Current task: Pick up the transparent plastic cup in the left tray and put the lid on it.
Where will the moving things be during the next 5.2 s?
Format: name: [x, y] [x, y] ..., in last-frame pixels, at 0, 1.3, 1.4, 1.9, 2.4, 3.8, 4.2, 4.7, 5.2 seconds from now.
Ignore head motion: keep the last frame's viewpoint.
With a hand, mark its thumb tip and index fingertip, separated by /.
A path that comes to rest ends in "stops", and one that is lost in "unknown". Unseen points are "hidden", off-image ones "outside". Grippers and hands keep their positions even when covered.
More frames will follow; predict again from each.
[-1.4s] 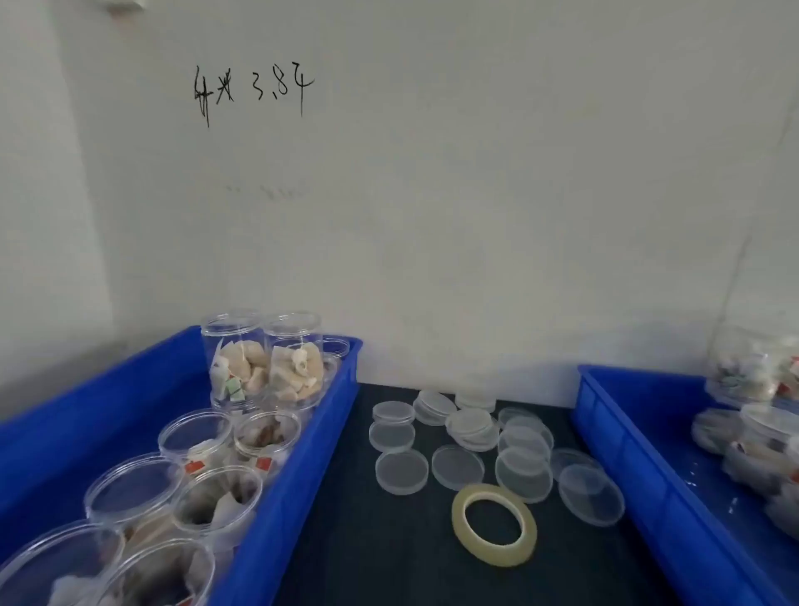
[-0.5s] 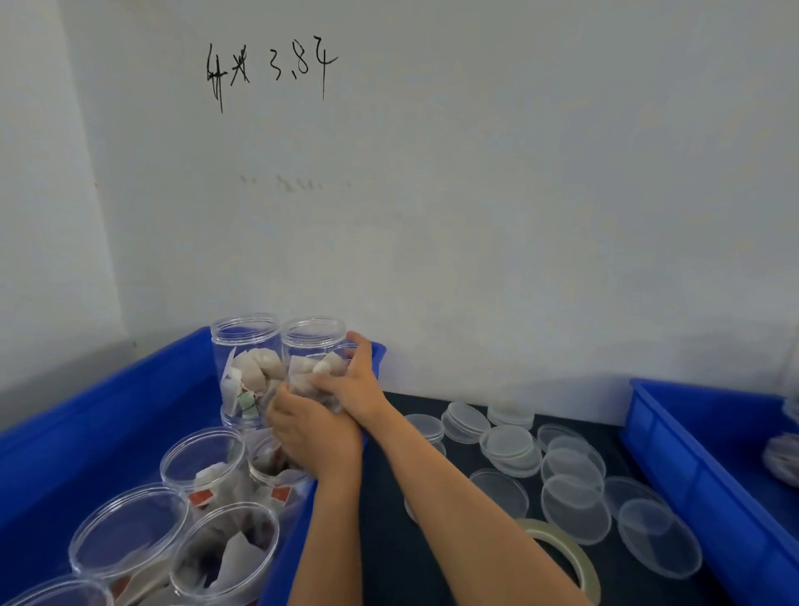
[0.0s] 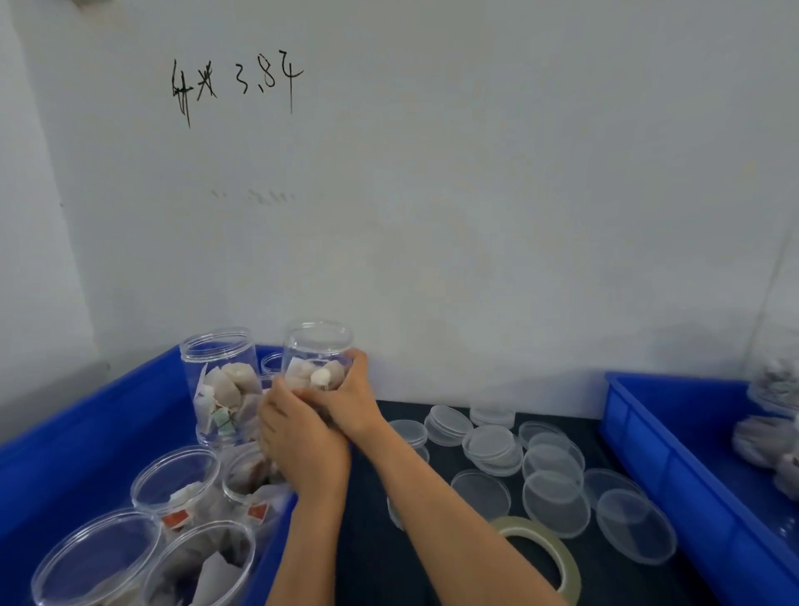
clear plastic cup with tea bags: [316, 367] [428, 510] [423, 507] [432, 510] [436, 517] [465, 556] [459, 532] [454, 539] [455, 542]
translucent round plastic lid: [481, 495] [481, 495] [481, 495] [478, 500] [512, 523] [509, 523] [509, 510] [505, 523] [509, 528]
left hand: [321, 404]/[275, 380] [456, 562]/[403, 486] [451, 557]/[399, 481] [453, 565]/[407, 478] [452, 572]/[410, 498] [431, 517]/[479, 547] [466, 554]/[409, 467] [449, 541]/[428, 495] [450, 538]/[444, 514]
right hand: [293, 394]/[333, 354] [476, 498]/[498, 468] [467, 496]/[504, 454] [453, 487]/[489, 432] [488, 554]/[529, 463] [488, 536]/[474, 475] [491, 501]/[488, 460] [493, 518]/[486, 470] [505, 520]/[493, 470]

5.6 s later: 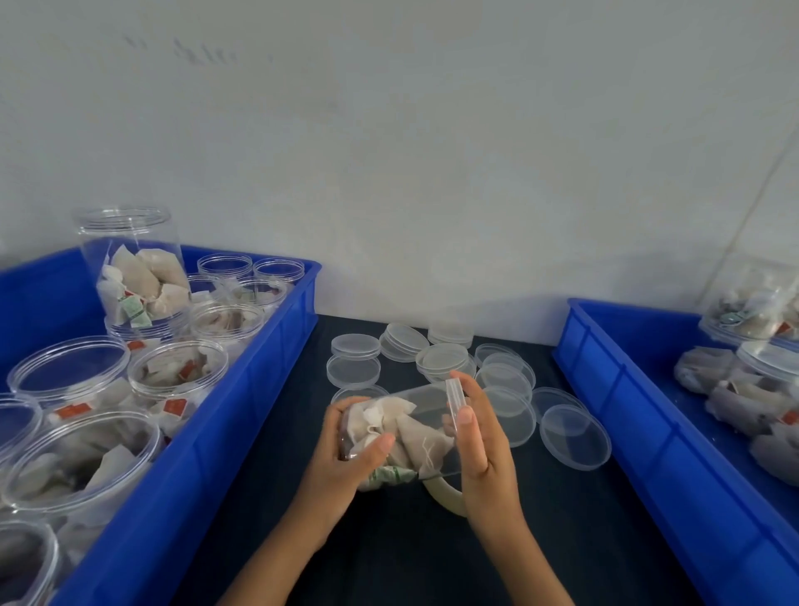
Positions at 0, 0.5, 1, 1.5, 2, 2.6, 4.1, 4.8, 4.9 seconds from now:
clear plastic cup with tea bags: [399, 436] [387, 419] [366, 414] [369, 415] [369, 415] [369, 415] [370, 421] stops
translucent round plastic lid: [458, 425] [404, 390] [366, 383] stops
roll of clear yellowish tape: [466, 476] [466, 476] [466, 465] [458, 452] [442, 460] [455, 455] [486, 404] [450, 392] [451, 392]
left hand: [398, 452]/[377, 399] [404, 477]/[358, 397] [404, 475]/[347, 406] [430, 467]/[430, 442] [419, 467]/[425, 461] [420, 468]/[421, 467] [397, 426]/[334, 366] [404, 435]/[352, 361] [403, 431]/[351, 361]
right hand: [458, 412]/[451, 370] [446, 406]/[444, 377] [423, 480]/[431, 447] [443, 467]/[450, 470] [429, 481]/[435, 483] [423, 489]/[433, 471] [437, 434]/[436, 443] [404, 406]/[404, 413] [404, 407]/[402, 410]

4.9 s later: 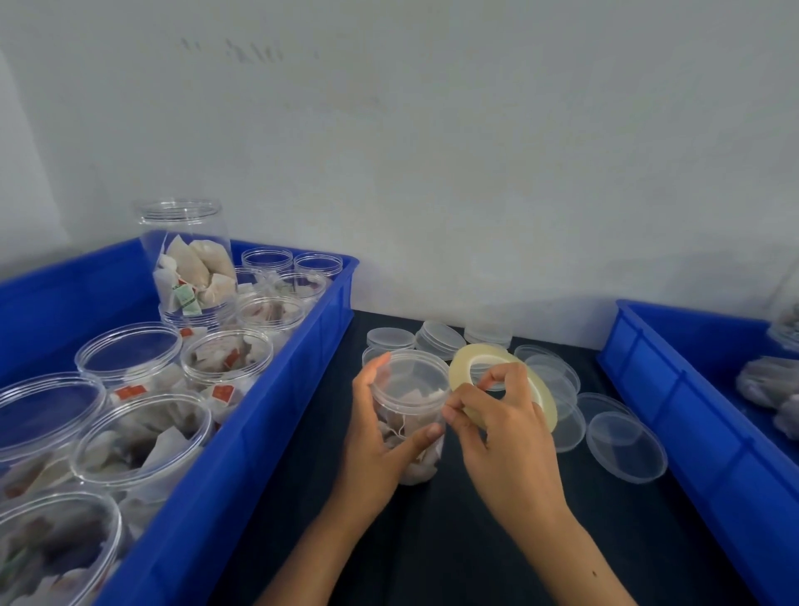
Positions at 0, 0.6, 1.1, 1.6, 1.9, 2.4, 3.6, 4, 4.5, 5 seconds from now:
clear plastic cup with tea bags: [411, 420] [411, 419] [413, 428] [394, 429] [408, 450] [421, 463] [399, 452] [414, 467] [422, 478] [427, 457]
translucent round plastic lid: [411, 379] [411, 378] [412, 379] [416, 380] [427, 389] [438, 397] [410, 390] [429, 402] [440, 412] [439, 400]
roll of clear yellowish tape: [502, 391] [506, 391] [488, 400] [467, 458] [517, 420] [520, 427] [502, 436] [519, 440] [523, 445] [498, 452]
left hand: [447, 429]/[393, 355] [438, 412]/[394, 355] [439, 415]/[402, 369] [434, 417]/[411, 362] [443, 408]/[436, 392] [447, 419]/[446, 395] [446, 423]/[406, 373] [454, 441]/[419, 382] [462, 442]/[438, 403] [462, 405]/[435, 377]
right hand: [448, 405]/[445, 408] [444, 414]/[447, 413] [465, 418]/[448, 412] [460, 429]/[448, 462] [485, 410]/[502, 455] [492, 412]/[512, 450] [489, 440]/[508, 478] [492, 435]/[523, 471] [495, 438]/[514, 470] [468, 424]/[488, 479]

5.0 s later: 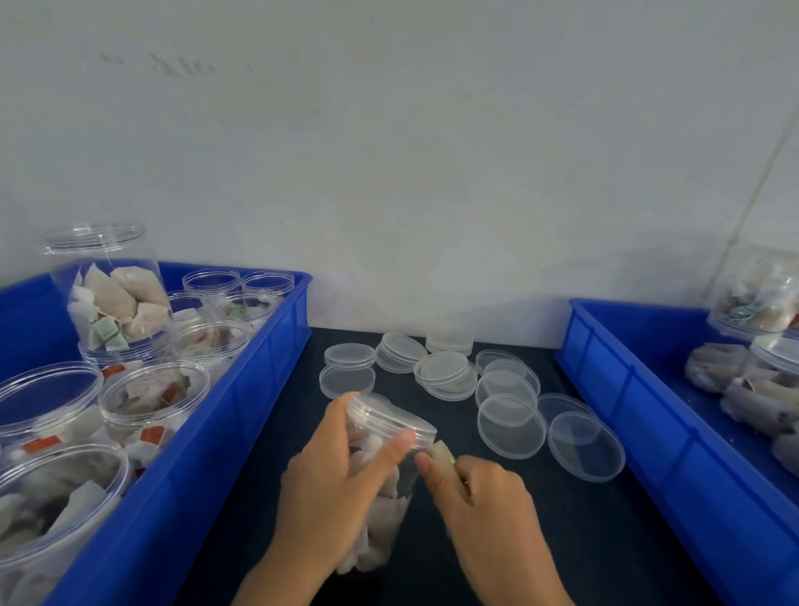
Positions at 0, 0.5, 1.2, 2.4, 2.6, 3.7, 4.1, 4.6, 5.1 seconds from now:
clear plastic cup with tea bags: [380, 484] [367, 486] [379, 498] [363, 476] [361, 481] [380, 480] [361, 478] [372, 494] [380, 505]
translucent round plastic lid: [392, 420] [381, 419] [393, 428] [374, 410] [372, 412] [399, 419] [368, 414] [381, 424] [392, 433]
roll of clear yellowish tape: [452, 471] [463, 456] [471, 460] [451, 458] [459, 453] [468, 469] [444, 465] [472, 447] [479, 454]
left hand: [407, 427]/[384, 398] [414, 457]/[373, 400] [410, 477]/[372, 414] [402, 450]/[360, 402] [397, 449]/[367, 406] [391, 438]/[384, 384] [400, 453]/[354, 392] [400, 474]/[383, 408] [406, 497]/[384, 414]
right hand: [419, 445]/[445, 501] [428, 450]/[464, 492] [447, 453]/[467, 479] [430, 466]/[447, 479] [434, 461]/[460, 482] [432, 455]/[468, 489] [396, 472]/[418, 466] [448, 461]/[464, 473] [457, 459]/[469, 470]

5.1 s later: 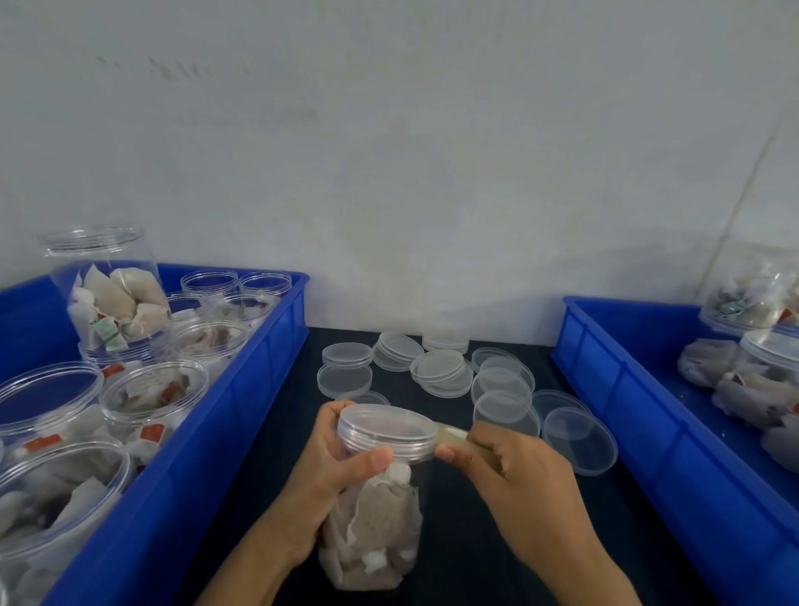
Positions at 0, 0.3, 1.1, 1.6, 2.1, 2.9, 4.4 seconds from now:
clear plastic cup with tea bags: [377, 497] [380, 497] [356, 478] [367, 490] [370, 499] [373, 478] [353, 493]
translucent round plastic lid: [388, 427] [392, 427] [358, 411] [377, 421] [381, 425] [387, 414] [357, 425]
roll of clear yellowish tape: [473, 447] [474, 451] [443, 445] [471, 446] [468, 443] [455, 451] [462, 451]
left hand: [401, 488]/[381, 410] [402, 465]/[381, 412] [388, 438]/[360, 394] [396, 469]/[379, 402] [390, 470]/[379, 412] [376, 415]/[379, 390] [374, 474]/[368, 398]
right hand: [450, 451]/[463, 464] [445, 452]/[464, 467] [432, 457]/[442, 471] [446, 450]/[470, 462] [436, 449]/[470, 473] [432, 458]/[446, 468] [420, 471]/[448, 481]

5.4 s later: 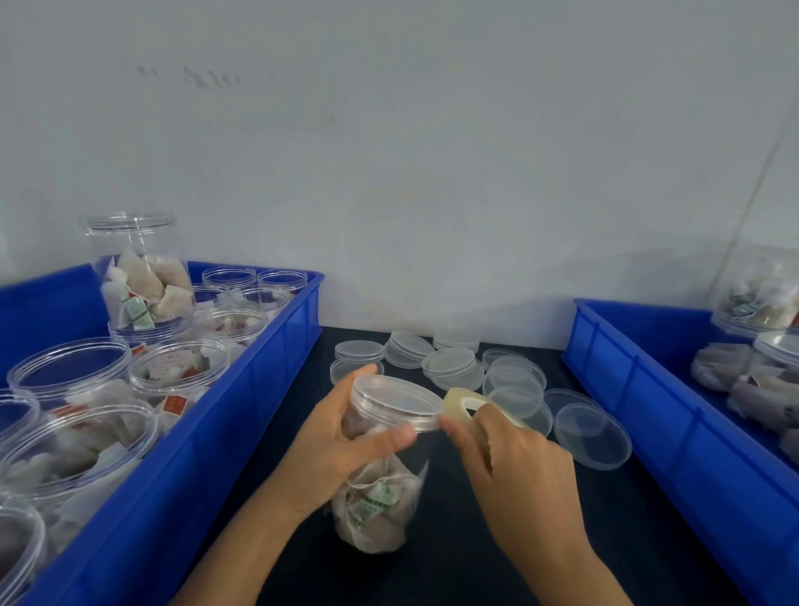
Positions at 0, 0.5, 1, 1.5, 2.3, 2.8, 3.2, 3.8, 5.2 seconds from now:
clear plastic cup with tea bags: [385, 465] [384, 458] [385, 443] [391, 442] [398, 448] [444, 460] [410, 434] [385, 434] [533, 328]
translucent round plastic lid: [398, 400] [398, 405] [407, 416] [412, 418] [425, 426] [467, 441] [425, 413] [391, 399] [529, 271]
roll of clear yellowish tape: [484, 420] [457, 461] [458, 448] [461, 438] [470, 430] [524, 421] [483, 407] [464, 436] [473, 443]
translucent round plastic lid: [521, 414] [521, 414] [521, 414] [521, 414] [521, 414] [520, 384] [518, 391] [496, 414] [501, 415]
left hand: [413, 444]/[389, 365] [444, 453]/[386, 367] [454, 471]/[396, 363] [463, 466]/[395, 370] [463, 478]/[405, 381] [523, 524]/[460, 390] [472, 472]/[411, 365] [450, 448]/[375, 358] [567, 275]/[511, 250]
right hand: [451, 430]/[462, 433] [437, 427]/[448, 464] [439, 441]/[448, 476] [458, 436]/[462, 464] [464, 424]/[466, 447] [525, 407]/[526, 438] [473, 397]/[487, 440] [421, 450]/[430, 439] [517, 336]/[536, 272]

